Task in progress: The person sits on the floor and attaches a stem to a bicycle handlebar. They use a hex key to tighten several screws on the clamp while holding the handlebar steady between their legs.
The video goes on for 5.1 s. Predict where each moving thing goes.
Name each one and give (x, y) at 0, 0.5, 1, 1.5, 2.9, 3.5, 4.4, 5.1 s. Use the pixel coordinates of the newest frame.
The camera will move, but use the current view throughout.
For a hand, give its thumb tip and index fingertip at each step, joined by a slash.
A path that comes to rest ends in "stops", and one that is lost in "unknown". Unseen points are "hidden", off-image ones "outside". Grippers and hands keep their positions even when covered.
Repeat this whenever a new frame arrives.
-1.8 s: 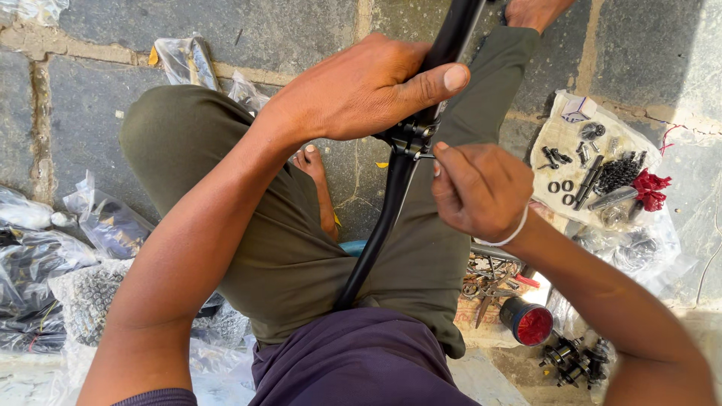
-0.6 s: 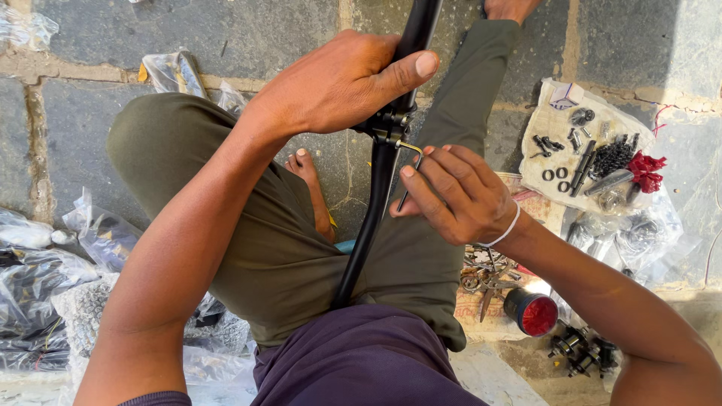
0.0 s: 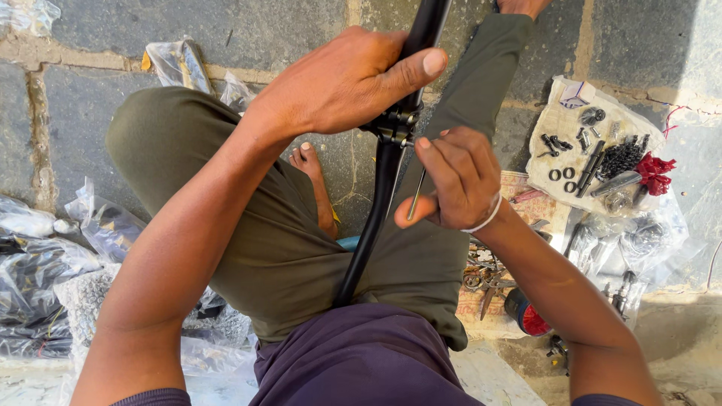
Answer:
black handlebar with stem: (396, 121) (401, 125) (401, 129) (419, 136) (411, 134) (404, 133) (391, 134) (402, 142)
L-shaped hex key: (423, 175) (446, 136) (444, 140) (436, 162) (426, 161) (434, 138) (428, 149) (427, 146)
left hand: (438, 59)/(400, 82) (440, 57)/(400, 85) (447, 57)/(411, 82) (456, 62)/(422, 88) (454, 68)/(416, 88) (441, 65)/(395, 92) (427, 67)/(391, 92) (440, 76)/(407, 104)
right hand: (394, 212)/(424, 144) (430, 140)/(435, 145) (427, 151)/(478, 100) (432, 186)/(459, 131) (437, 169)/(425, 167) (438, 142)/(444, 133) (406, 184)/(430, 141) (434, 139)/(438, 147)

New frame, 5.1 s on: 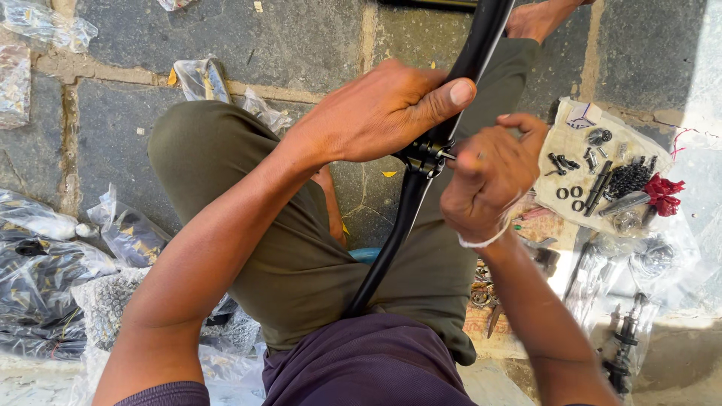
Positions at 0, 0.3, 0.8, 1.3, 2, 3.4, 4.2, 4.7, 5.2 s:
black handlebar with stem: (426, 153) (430, 162) (437, 165) (430, 161) (450, 163) (432, 158) (430, 162) stops
L-shaped hex key: (450, 158) (478, 157) (471, 178) (452, 178) (453, 180) (457, 146) (464, 167) (454, 165) (446, 165)
left hand: (469, 94)/(431, 118) (474, 98)/(438, 123) (477, 108)/(443, 131) (473, 94)/(439, 124) (467, 97)/(406, 122) (453, 86)/(403, 121) (445, 88)/(386, 114) (448, 86)/(390, 120) (452, 91)/(398, 124)
right hand: (459, 152)/(459, 160) (473, 137)/(486, 127) (490, 168)/(500, 111) (457, 176)/(445, 200) (463, 195)/(468, 184) (482, 143)/(484, 132) (471, 176)/(479, 161) (468, 178)/(467, 155) (457, 179)/(458, 157)

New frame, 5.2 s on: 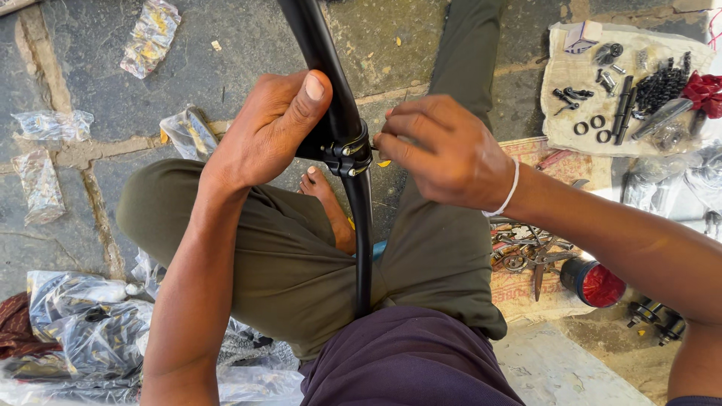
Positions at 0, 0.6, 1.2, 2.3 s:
black handlebar with stem: (350, 155) (362, 159) (372, 181) (303, 70)
L-shaped hex key: (376, 147) (395, 155) (392, 181) (392, 180)
left hand: (315, 84)/(315, 124) (345, 100)/(333, 130) (359, 128)/(362, 142) (282, 58)/(290, 77)
right hand: (396, 156)/(380, 136) (388, 161)/(403, 142) (411, 184)/(399, 212) (383, 179)/(387, 185)

